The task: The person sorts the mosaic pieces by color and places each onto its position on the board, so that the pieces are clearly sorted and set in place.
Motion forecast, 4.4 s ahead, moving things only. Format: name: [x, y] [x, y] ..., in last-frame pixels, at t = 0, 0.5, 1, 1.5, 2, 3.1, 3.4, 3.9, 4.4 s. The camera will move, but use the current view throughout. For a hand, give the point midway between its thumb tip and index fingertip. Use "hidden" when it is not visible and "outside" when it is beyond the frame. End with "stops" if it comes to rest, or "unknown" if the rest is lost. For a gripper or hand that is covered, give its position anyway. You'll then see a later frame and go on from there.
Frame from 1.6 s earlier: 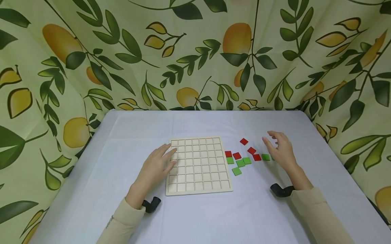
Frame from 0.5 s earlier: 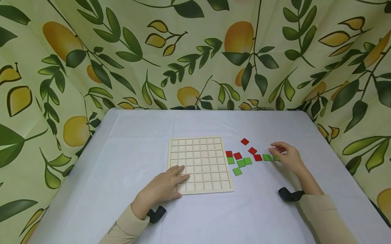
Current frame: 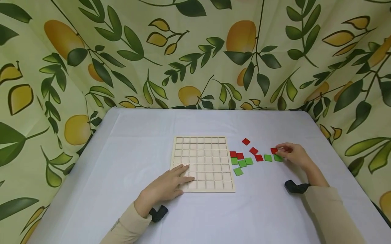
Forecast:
red square mosaic tile: [274, 151] [275, 151] [275, 150] [274, 151] [268, 150] [249, 153] [244, 154] [237, 154] [230, 153]
right hand: [280, 151] [281, 151] [282, 153] [281, 152] [275, 152] [254, 156] [250, 157] [243, 157] [236, 156]

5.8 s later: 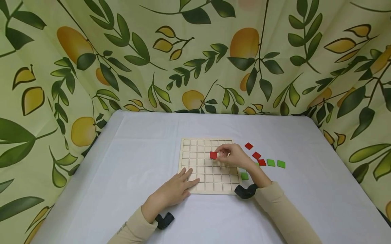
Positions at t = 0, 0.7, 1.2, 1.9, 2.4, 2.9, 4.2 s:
red square mosaic tile: [213, 155] [205, 154] [200, 155] [194, 155] [191, 154] [188, 155] [186, 154]
right hand: [218, 158] [209, 157] [204, 158] [198, 157] [195, 156] [191, 157] [189, 157]

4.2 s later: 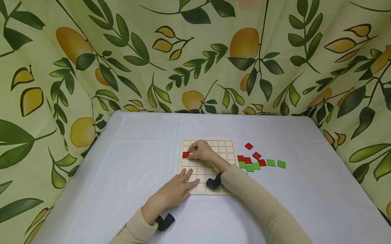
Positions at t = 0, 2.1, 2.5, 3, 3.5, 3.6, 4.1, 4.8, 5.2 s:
right hand: [189, 157] [208, 150] [215, 149] [224, 147] [233, 145] [235, 145] [242, 144] [251, 144] [253, 146]

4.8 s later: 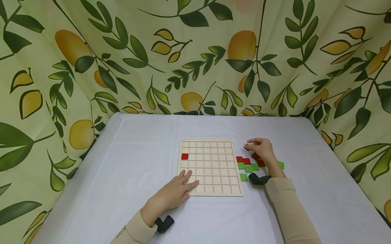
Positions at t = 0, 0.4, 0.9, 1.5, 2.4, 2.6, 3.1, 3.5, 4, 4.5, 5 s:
red square mosaic tile: [246, 147] [247, 146] [247, 147] [247, 147] [246, 146] [245, 145] [241, 144] [238, 144] [232, 146] [228, 146] [227, 147]
right hand: [249, 144] [252, 147] [253, 148] [253, 149] [252, 148] [251, 147] [246, 146] [242, 146] [237, 147] [233, 147] [231, 148]

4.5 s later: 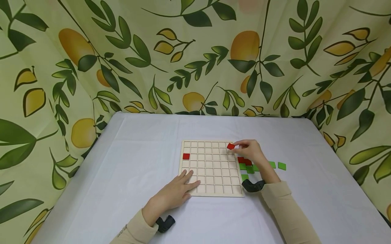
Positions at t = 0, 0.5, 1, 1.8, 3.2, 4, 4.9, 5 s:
red square mosaic tile: [230, 146] [229, 147] [225, 147] [217, 150] [206, 153] [200, 155] [196, 156] [196, 156]
right hand: [235, 148] [233, 148] [230, 150] [222, 152] [210, 155] [204, 157] [199, 158] [198, 158]

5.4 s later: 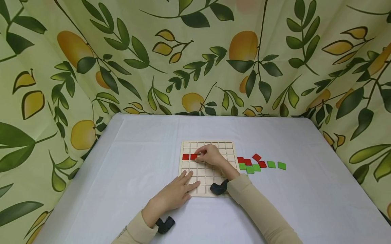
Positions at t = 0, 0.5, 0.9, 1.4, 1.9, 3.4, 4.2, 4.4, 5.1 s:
right hand: [196, 158] [196, 158] [196, 159] [196, 158] [199, 159] [217, 159] [231, 157] [233, 157] [242, 158]

